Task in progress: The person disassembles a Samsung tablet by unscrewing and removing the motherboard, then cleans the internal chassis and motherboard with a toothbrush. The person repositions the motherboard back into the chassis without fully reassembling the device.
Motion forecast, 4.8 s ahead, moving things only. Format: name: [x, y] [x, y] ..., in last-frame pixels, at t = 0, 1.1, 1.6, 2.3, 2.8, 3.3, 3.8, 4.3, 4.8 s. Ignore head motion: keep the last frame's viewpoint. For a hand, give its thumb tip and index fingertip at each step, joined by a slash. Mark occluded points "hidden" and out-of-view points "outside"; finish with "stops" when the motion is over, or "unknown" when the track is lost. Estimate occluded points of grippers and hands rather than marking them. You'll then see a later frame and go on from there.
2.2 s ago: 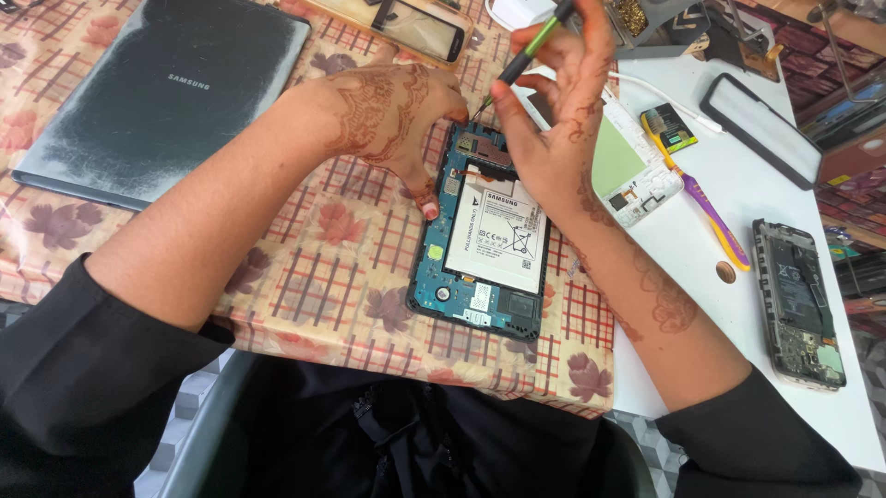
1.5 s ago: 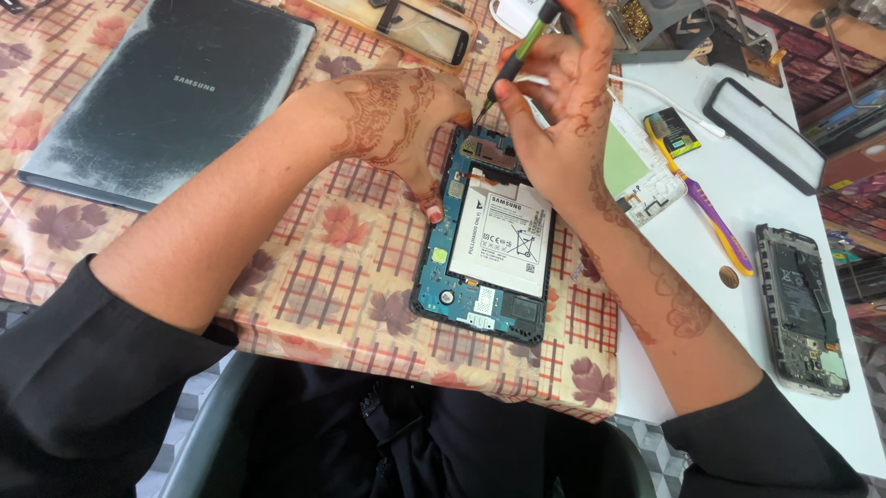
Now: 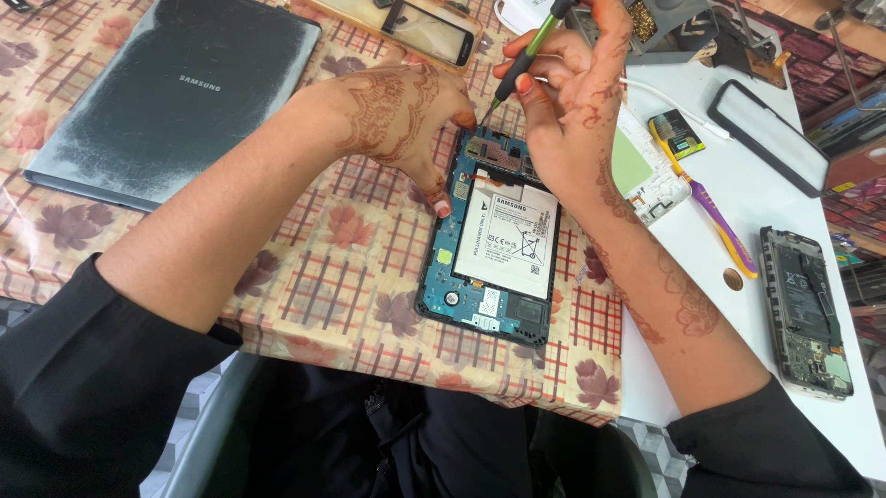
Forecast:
green and black precision screwdriver: [527, 54] [532, 53] [546, 61] [544, 62] [535, 56] [530, 61] [543, 58] [550, 55] [541, 56]
left hand: [434, 220]/[455, 132] [386, 106]/[379, 93] [423, 106]/[417, 86] [449, 152]/[468, 136] [443, 151]/[469, 132] [434, 155]/[469, 132] [443, 161]/[467, 134] [436, 162]/[466, 129] [433, 156]/[464, 135]
right hand: [524, 76]/outside [515, 71]/[599, 11] [538, 76]/[608, 13] [533, 75]/[602, 11] [527, 70]/[592, 4] [505, 81]/[583, 11] [532, 76]/outside [535, 71]/outside [518, 82]/[594, 13]

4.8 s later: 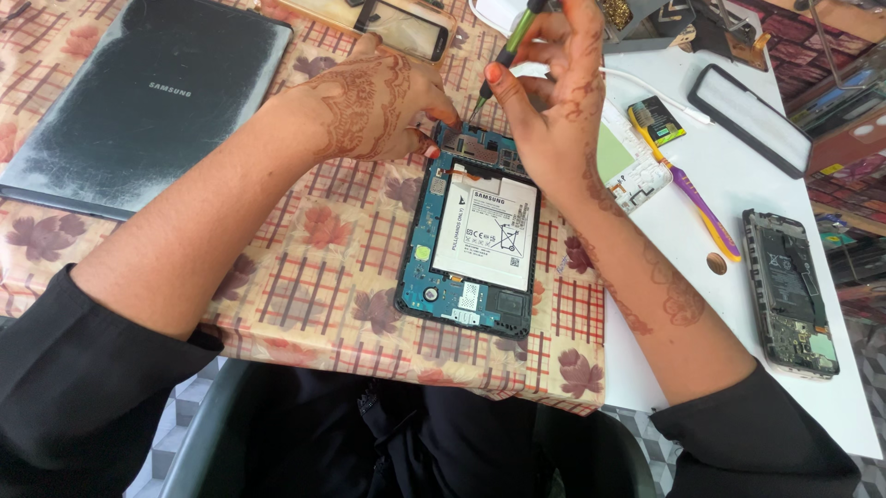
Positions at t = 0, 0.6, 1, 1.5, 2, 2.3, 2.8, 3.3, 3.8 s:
green and black precision screwdriver: [509, 48] [500, 53] [500, 57] [498, 56] [509, 51] [513, 53] [522, 49] [563, 55] [563, 59]
left hand: [411, 154]/[441, 131] [416, 157]/[444, 129] [419, 162]/[446, 131] [423, 162]/[448, 127] [425, 159]/[447, 130] [446, 133]/[443, 116] [465, 136]/[463, 116] [424, 109]/[419, 97] [394, 112]/[403, 100]
right hand: [490, 75]/[557, 3] [492, 76]/[549, 7] [493, 88]/[543, 6] [476, 92]/[526, 13] [488, 81]/outside [498, 79]/[566, 4] [505, 71]/outside [555, 75]/outside [559, 83]/outside

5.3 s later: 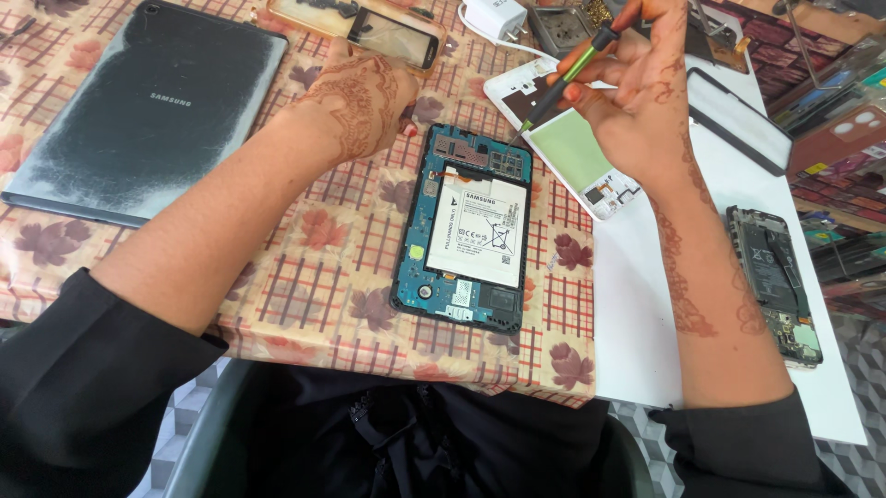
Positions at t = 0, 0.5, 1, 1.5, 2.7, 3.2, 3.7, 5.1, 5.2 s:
left hand: [399, 115]/[395, 96] [378, 110]/[388, 100] [375, 125]/[377, 109] [389, 123]/[399, 96] [356, 124]/[359, 110] [342, 112]/[354, 98] [362, 108]/[326, 100] [356, 122]/[344, 102] [353, 115]/[354, 87]
right hand: [576, 88]/[621, 34] [552, 90]/[612, 32] [557, 74]/[618, 21] [555, 75]/[616, 20] [562, 79]/[618, 20] [559, 79]/[615, 24] [561, 81]/[618, 21] [558, 82]/[624, 2] [558, 81]/outside

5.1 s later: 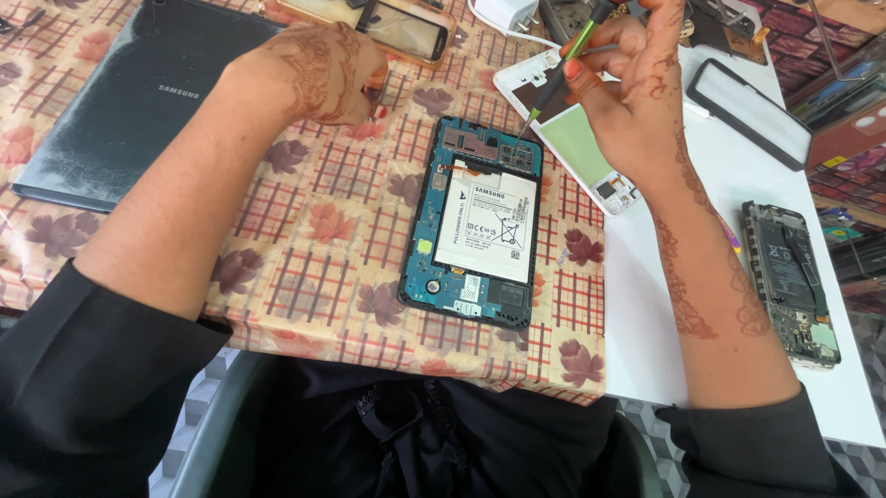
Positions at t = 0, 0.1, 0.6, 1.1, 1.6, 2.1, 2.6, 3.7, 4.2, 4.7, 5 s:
left hand: [361, 114]/[349, 94] [359, 107]/[360, 78] [348, 118]/[357, 80] [377, 115]/[346, 94] [368, 120]/[337, 97] [368, 112]/[342, 99] [481, 141]/[489, 125] [496, 174]/[498, 152] stops
right hand: [569, 72]/outside [569, 71]/outside [569, 73]/outside [570, 72]/outside [572, 70]/outside [553, 73]/outside [540, 90]/outside [553, 84]/outside [555, 83]/outside [539, 90]/[612, 3] [541, 90]/[618, 6]

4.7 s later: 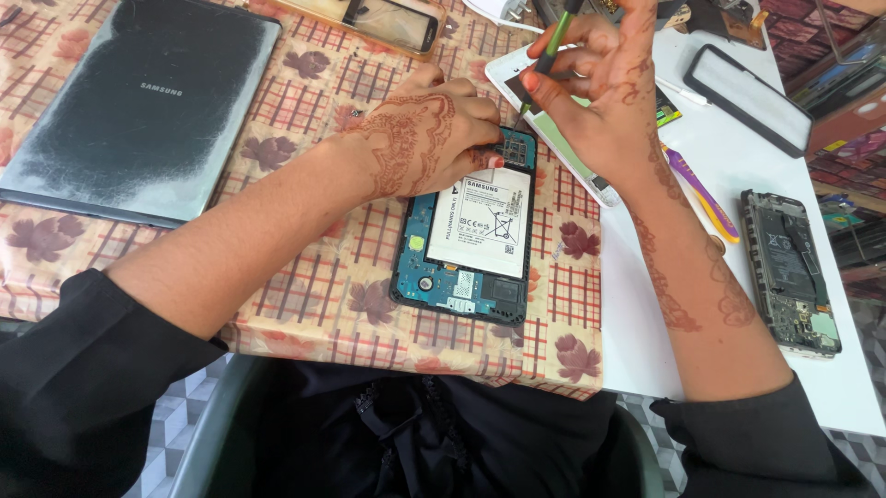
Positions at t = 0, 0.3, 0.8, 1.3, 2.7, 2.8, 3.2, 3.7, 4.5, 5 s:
left hand: [490, 167]/[487, 147] [491, 169]/[489, 147] [492, 170]/[487, 147] [491, 171]/[487, 147] [495, 179]/[501, 139] stops
right hand: [533, 82]/outside [535, 83]/outside [537, 83]/outside [541, 79]/outside [537, 83]/outside [553, 86]/outside [543, 82]/outside [553, 85]/outside [536, 81]/outside [564, 81]/outside

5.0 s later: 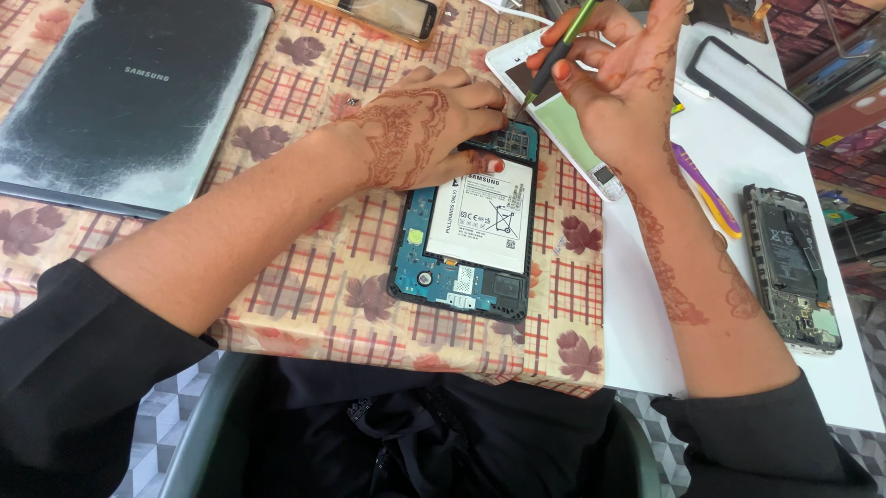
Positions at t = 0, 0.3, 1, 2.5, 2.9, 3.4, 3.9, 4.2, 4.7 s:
green and black precision screwdriver: [565, 43] [570, 39] [564, 31] [532, 55] [534, 54] [538, 52] [534, 56] [538, 55] [542, 50]
left hand: [493, 173]/[500, 129] [484, 172]/[497, 129] [478, 135]/[480, 121] [466, 142]/[480, 130] [466, 142]/[480, 130] [472, 150]/[475, 135] [458, 137]/[467, 125] [460, 142]/[469, 130] [474, 154]/[467, 139]
right hand: [565, 71]/outside [570, 68]/outside [555, 57]/outside [522, 79]/outside [526, 77]/outside [528, 72]/outside [527, 80]/outside [529, 76]/outside [533, 72]/outside

